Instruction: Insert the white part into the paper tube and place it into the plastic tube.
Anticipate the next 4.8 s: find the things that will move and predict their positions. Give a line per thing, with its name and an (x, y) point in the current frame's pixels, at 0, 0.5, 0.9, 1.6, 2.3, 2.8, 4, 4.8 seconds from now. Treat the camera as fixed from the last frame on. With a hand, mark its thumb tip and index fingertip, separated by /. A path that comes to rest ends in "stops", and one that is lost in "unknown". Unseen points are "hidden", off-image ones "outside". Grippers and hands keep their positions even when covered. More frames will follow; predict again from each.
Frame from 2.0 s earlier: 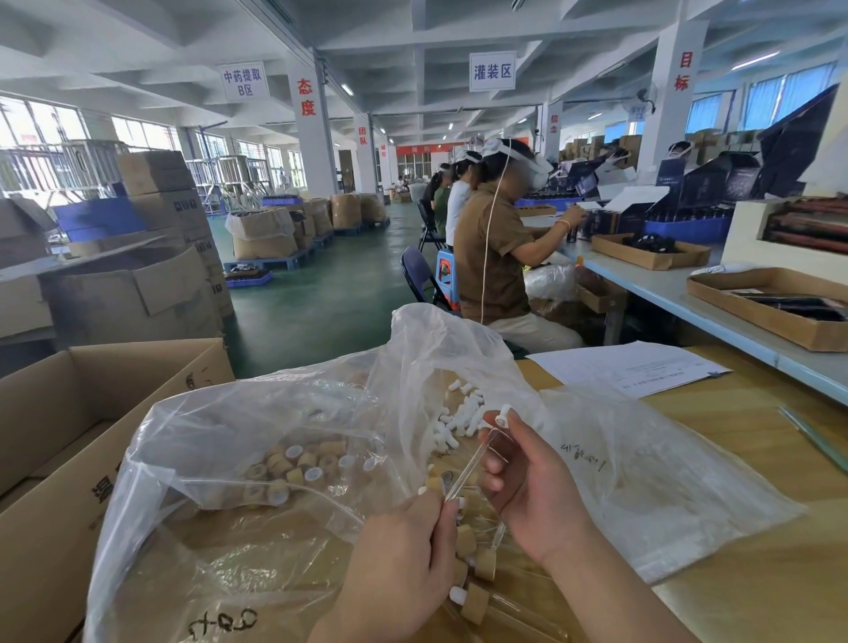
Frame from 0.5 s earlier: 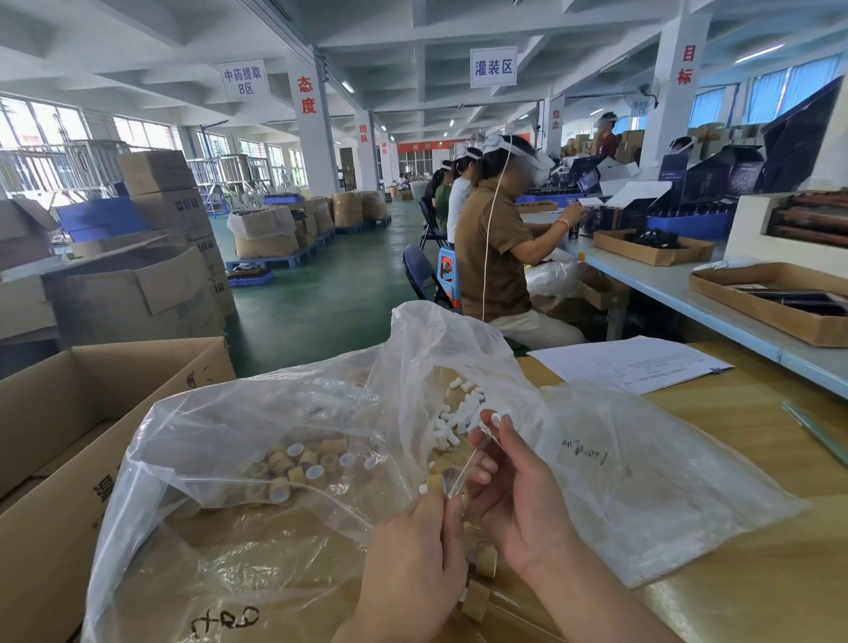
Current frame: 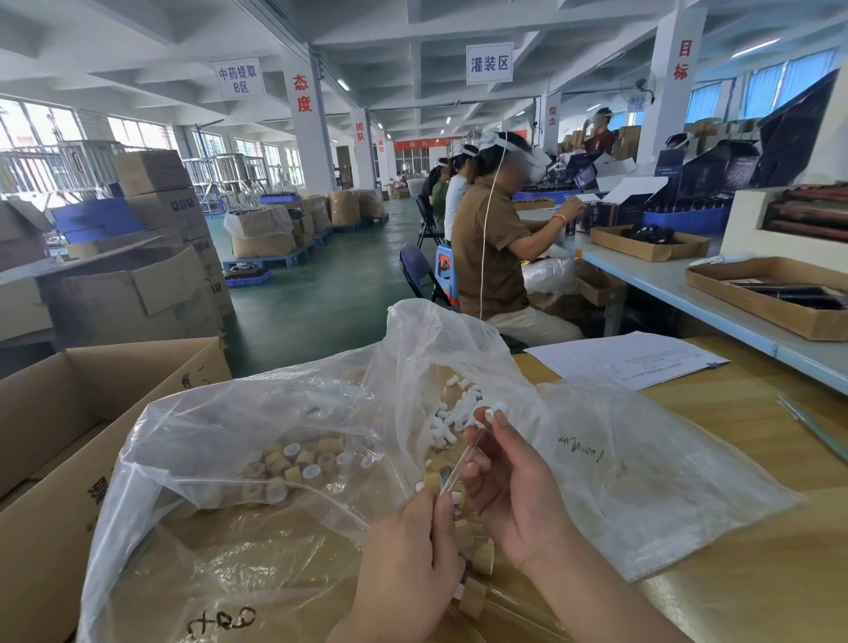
clear glass dropper tube: (458, 467) (468, 459) (465, 454) (434, 450) (420, 475) (429, 484) hidden hidden
white rubber bulb: (489, 415) (491, 414) (495, 408) (413, 436) (390, 463) (400, 476) hidden hidden
tan dropper collar: hidden hidden hidden (356, 474) (373, 471) (393, 478) (434, 500) (441, 488)
left hand: (446, 495)/(456, 526) (447, 496)/(457, 538) (437, 483)/(445, 534) (349, 449)/(379, 443) (368, 453)/(386, 439) (384, 466)/(409, 448) (419, 470)/(434, 518) (429, 471)/(451, 529)
right hand: (488, 411)/(472, 414) (490, 408)/(472, 413) (489, 406)/(472, 416) (443, 452)/(429, 466) (425, 473)/(443, 500) (421, 483)/(427, 502) (422, 509)/(427, 515) (440, 476)/(443, 504)

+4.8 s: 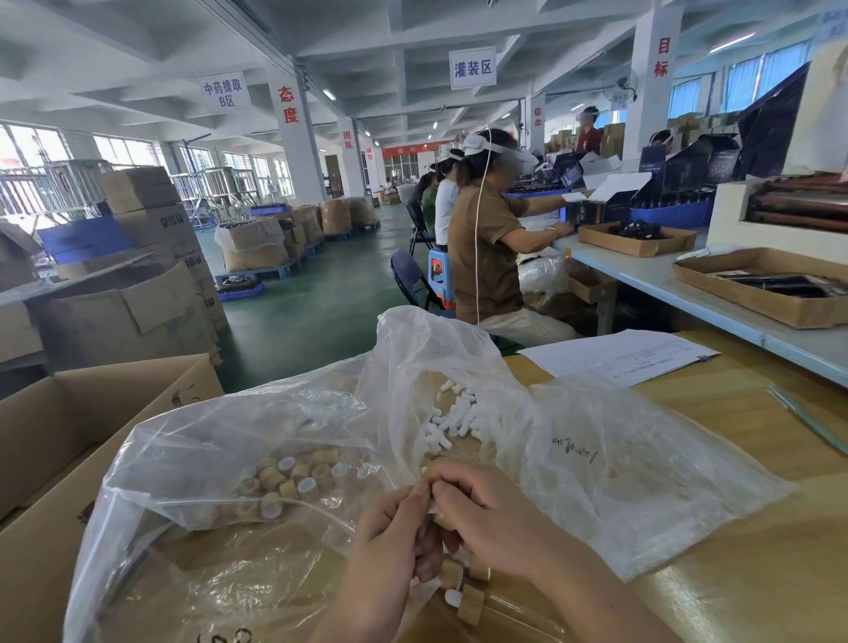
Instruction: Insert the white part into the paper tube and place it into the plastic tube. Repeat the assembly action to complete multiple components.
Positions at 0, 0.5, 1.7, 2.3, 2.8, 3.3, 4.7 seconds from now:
tan dropper collar: (435, 496) (440, 497) (445, 510) (440, 501) (458, 505) (453, 491) (453, 491)
left hand: (421, 480)/(444, 538) (426, 482)/(444, 551) (424, 491)/(421, 538) (420, 497)/(430, 519) (432, 501)/(442, 516) (305, 494)/(302, 506) (306, 511)/(278, 498)
right hand: (432, 484)/(436, 512) (426, 472)/(448, 520) (444, 469)/(475, 516) (445, 464)/(478, 514) (468, 451)/(496, 493) (478, 453)/(496, 487) (569, 454)/(567, 460)

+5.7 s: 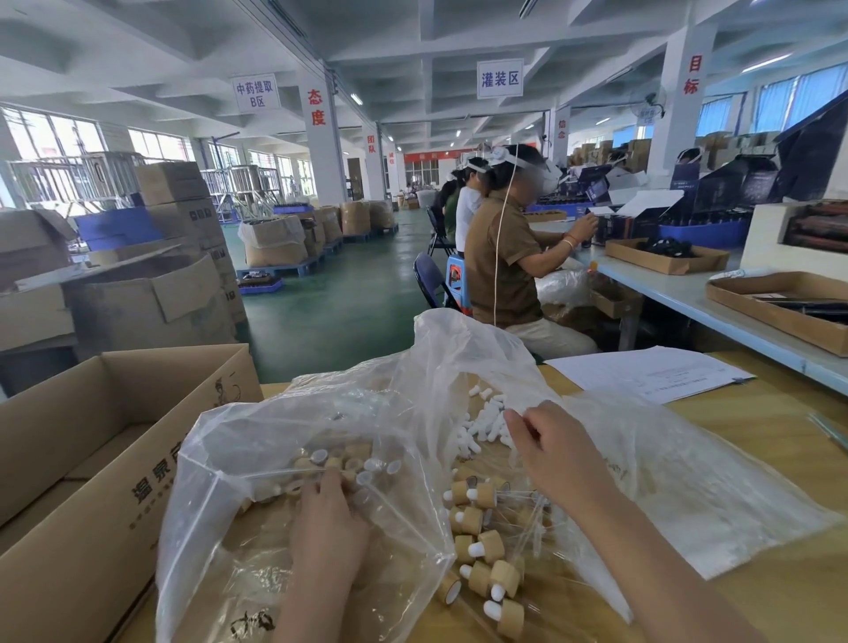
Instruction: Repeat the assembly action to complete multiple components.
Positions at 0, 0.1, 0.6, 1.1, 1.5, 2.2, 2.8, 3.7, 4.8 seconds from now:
clear glass dropper tube: hidden (497, 418) (504, 427) (513, 438) (511, 497) (547, 458) (510, 480) (521, 489) (521, 503)
white rubber bulb: hidden hidden hidden (503, 453) (474, 491) (476, 501) (470, 497) (476, 506) (468, 521)
tan dropper collar: hidden hidden hidden (416, 520) (453, 535) hidden hidden hidden hidden
left hand: (344, 505)/(342, 480) (341, 504)/(347, 483) (349, 502)/(379, 493) (444, 491)/(445, 491) (497, 527)/(486, 520) (476, 512)/(484, 529) (472, 506)/(482, 527) (481, 510)/(487, 520) (474, 515)/(495, 523)
right hand: (508, 412)/(527, 448) (495, 425)/(492, 439) (476, 442)/(478, 442) (497, 457)/(503, 463) (471, 494)/(469, 503) (543, 426)/(516, 452) (533, 438)/(512, 481) (536, 435)/(537, 492) (511, 451)/(520, 507)

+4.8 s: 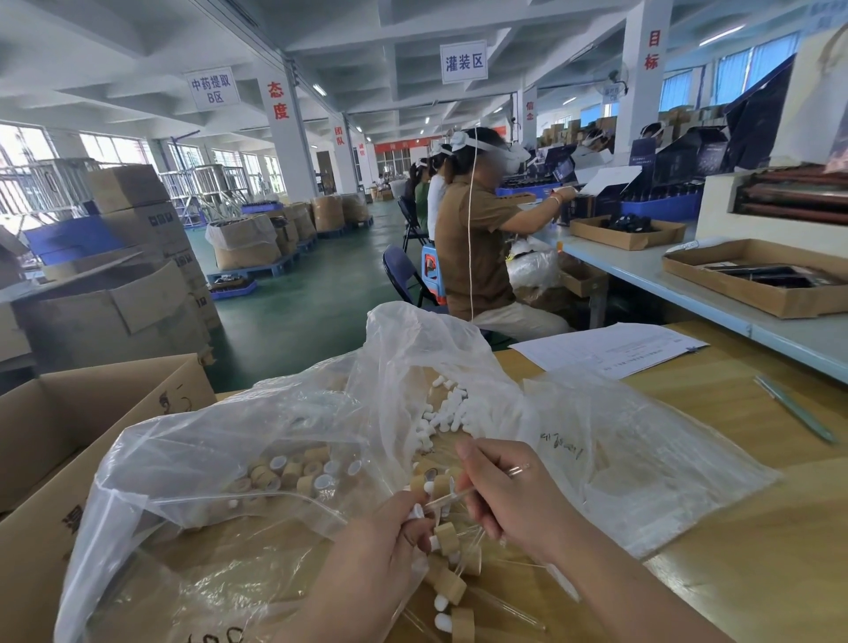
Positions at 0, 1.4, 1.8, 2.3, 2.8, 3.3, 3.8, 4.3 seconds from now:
clear glass dropper tube: (466, 491) (450, 485) (442, 481) hidden hidden hidden hidden hidden
white rubber bulb: (416, 513) (403, 494) (402, 482) (395, 504) (408, 492) hidden hidden hidden
tan dropper collar: hidden (382, 495) (385, 483) (412, 504) (426, 492) (419, 502) (426, 500) (433, 509)
left hand: (424, 507)/(441, 514) (394, 498)/(399, 462) (402, 497)/(386, 445) (432, 525)/(434, 480) (416, 511)/(398, 430) (400, 484)/(401, 528) (410, 479)/(419, 524) (416, 485)/(428, 528)
right hand: (455, 439)/(465, 495) (466, 439)/(448, 487) (446, 459)/(440, 480) (439, 489)/(431, 502) (415, 499)/(409, 472) (408, 513)/(406, 502) (409, 501)/(417, 507) (414, 505)/(423, 516)

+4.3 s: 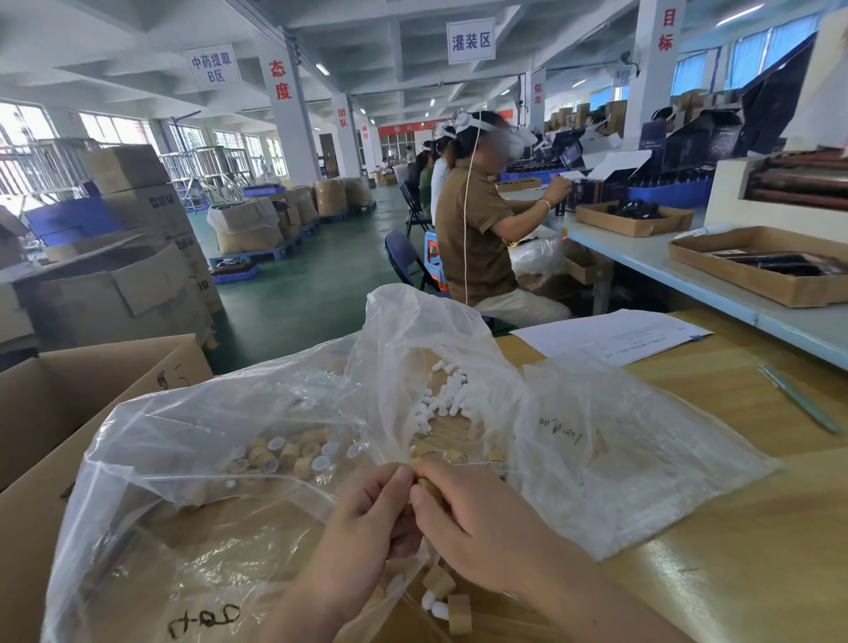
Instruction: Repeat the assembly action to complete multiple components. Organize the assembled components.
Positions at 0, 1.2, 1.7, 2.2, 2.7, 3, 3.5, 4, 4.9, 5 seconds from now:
tan dropper collar: (428, 491) hidden (419, 486) (414, 479) (418, 488) (415, 495) stops
left hand: (410, 466)/(422, 509) (394, 461)/(389, 507) (402, 470)/(402, 507) (397, 467)/(404, 489) (396, 475)/(405, 487) (374, 464)/(380, 486) (285, 495)/(295, 505) (303, 483)/(293, 482) (314, 470)/(304, 459) (311, 466)/(305, 462)
right hand: (407, 486)/(418, 498) (398, 488)/(430, 515) (408, 497)/(431, 494) (411, 487)/(417, 476) (535, 380)/(529, 400) (599, 440)/(598, 451) (584, 445)/(598, 464) (599, 362)/(597, 357) (445, 410)/(441, 388) (447, 403)/(441, 380)

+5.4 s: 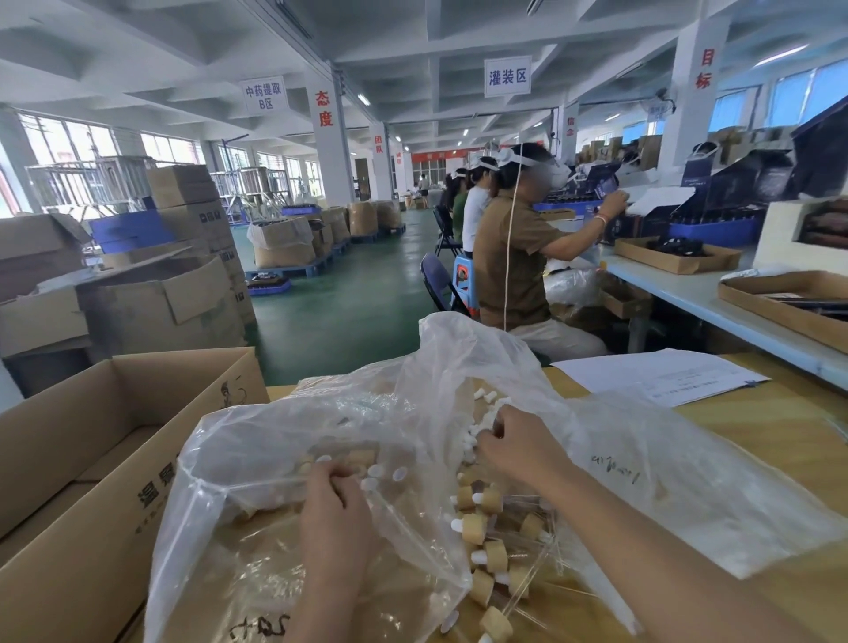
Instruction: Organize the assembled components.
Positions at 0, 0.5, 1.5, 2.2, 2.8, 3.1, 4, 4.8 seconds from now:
clear glass dropper tube: hidden hidden (516, 471) (508, 469) (508, 476) (509, 479) (516, 470) (490, 497)
white rubber bulb: (477, 432) (479, 485) (467, 497) (462, 498) (465, 507) (466, 511) (469, 498) (456, 518)
left hand: (339, 476)/(356, 475) (481, 515)/(488, 474) (465, 509)/(475, 494) (466, 508)/(480, 501) (462, 512)/(475, 510) (463, 516)/(482, 524) (466, 515)/(479, 477) (458, 531)/(457, 459)
right hand: (482, 427)/(495, 436) (478, 480)/(507, 511) (546, 424)/(519, 461) (541, 430)/(515, 463) (525, 445)/(510, 471) (523, 450)/(511, 475) (523, 448)/(514, 467) (512, 463)/(499, 495)

